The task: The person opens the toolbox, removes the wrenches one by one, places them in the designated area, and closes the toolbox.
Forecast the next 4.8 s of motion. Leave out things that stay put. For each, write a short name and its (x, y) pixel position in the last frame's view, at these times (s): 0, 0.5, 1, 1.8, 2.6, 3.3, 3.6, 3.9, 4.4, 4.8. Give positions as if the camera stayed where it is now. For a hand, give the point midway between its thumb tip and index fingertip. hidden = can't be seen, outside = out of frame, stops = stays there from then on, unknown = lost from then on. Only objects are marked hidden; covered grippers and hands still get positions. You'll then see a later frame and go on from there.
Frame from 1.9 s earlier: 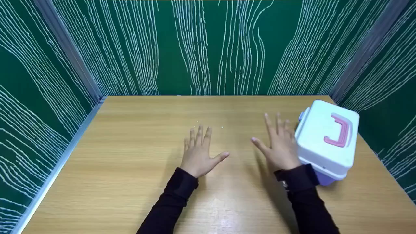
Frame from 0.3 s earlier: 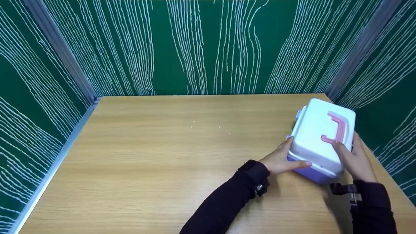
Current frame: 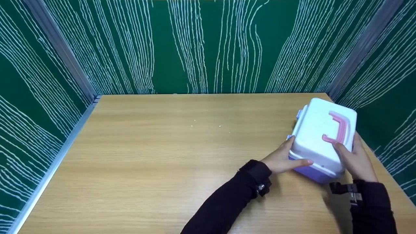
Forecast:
purple toolbox with white lid and pink handle: (322, 140) (321, 140) (320, 140) (291, 133) (264, 131) (241, 133) (234, 135) (226, 137) (224, 139) (224, 139)
left hand: (311, 145) (313, 146) (311, 146) (281, 136) (255, 129) (232, 133) (224, 135) (217, 137) stops
right hand: (352, 130) (352, 132) (351, 131) (318, 126) (291, 124) (267, 126) (260, 129) (253, 132) stops

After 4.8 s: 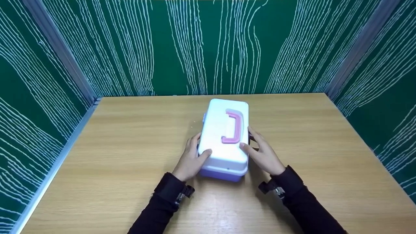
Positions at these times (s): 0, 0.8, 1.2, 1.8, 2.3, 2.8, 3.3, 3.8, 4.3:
left hand: (214, 138) (251, 150) stops
right hand: (253, 133) (259, 130) (257, 133) (254, 136) (254, 137) (260, 135) (262, 131) (265, 130) (265, 138)

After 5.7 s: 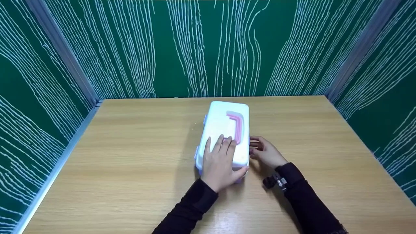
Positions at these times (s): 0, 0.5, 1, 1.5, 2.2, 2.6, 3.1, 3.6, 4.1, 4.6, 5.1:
purple toolbox with white lid and pink handle: (223, 140) (223, 140) (223, 139) (223, 139) (220, 138) (218, 137) (219, 137) (212, 136) (205, 137) (203, 138) (201, 139)
left hand: (250, 152) (255, 153) (258, 158) (256, 159) (248, 148) (240, 141) (218, 129) (191, 124) (165, 127) (160, 131) (161, 144)

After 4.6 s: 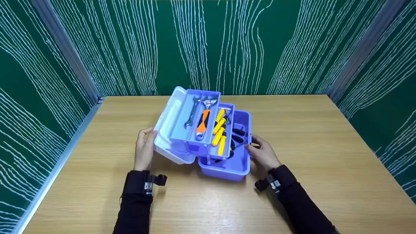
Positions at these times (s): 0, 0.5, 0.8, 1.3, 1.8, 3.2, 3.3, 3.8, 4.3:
silver open-end wrench: (192, 112) (192, 112) (192, 112) (192, 112) (192, 112) (182, 109) (182, 109) (179, 107) (177, 105)
left hand: (163, 128) (164, 141) (163, 143) (164, 148) (156, 134) (183, 118) (184, 118) (182, 120) (181, 117)

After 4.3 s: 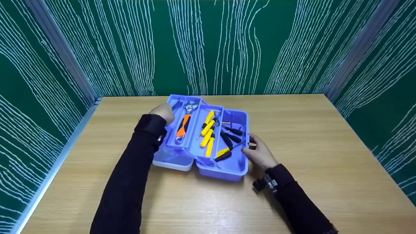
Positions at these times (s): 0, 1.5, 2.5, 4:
silver open-end wrench: (173, 107) (222, 130) (257, 133) (270, 146)
left hand: (178, 118) (227, 145) (199, 129) (163, 129)
right hand: (253, 140) (228, 133) (261, 130) (279, 145)

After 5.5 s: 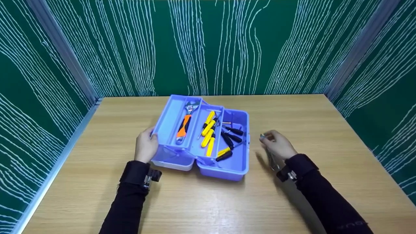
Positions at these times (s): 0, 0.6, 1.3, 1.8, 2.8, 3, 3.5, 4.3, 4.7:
adjustable wrench with orange handle: (186, 122) (186, 122) (186, 122) (186, 122) (190, 110) (190, 110) (190, 110) (187, 111) (185, 111)
left hand: (164, 129) (165, 129) (165, 127) (182, 105) (198, 120) (198, 120) (198, 122) (195, 115) (193, 111)
right hand: (271, 136) (253, 134) stops

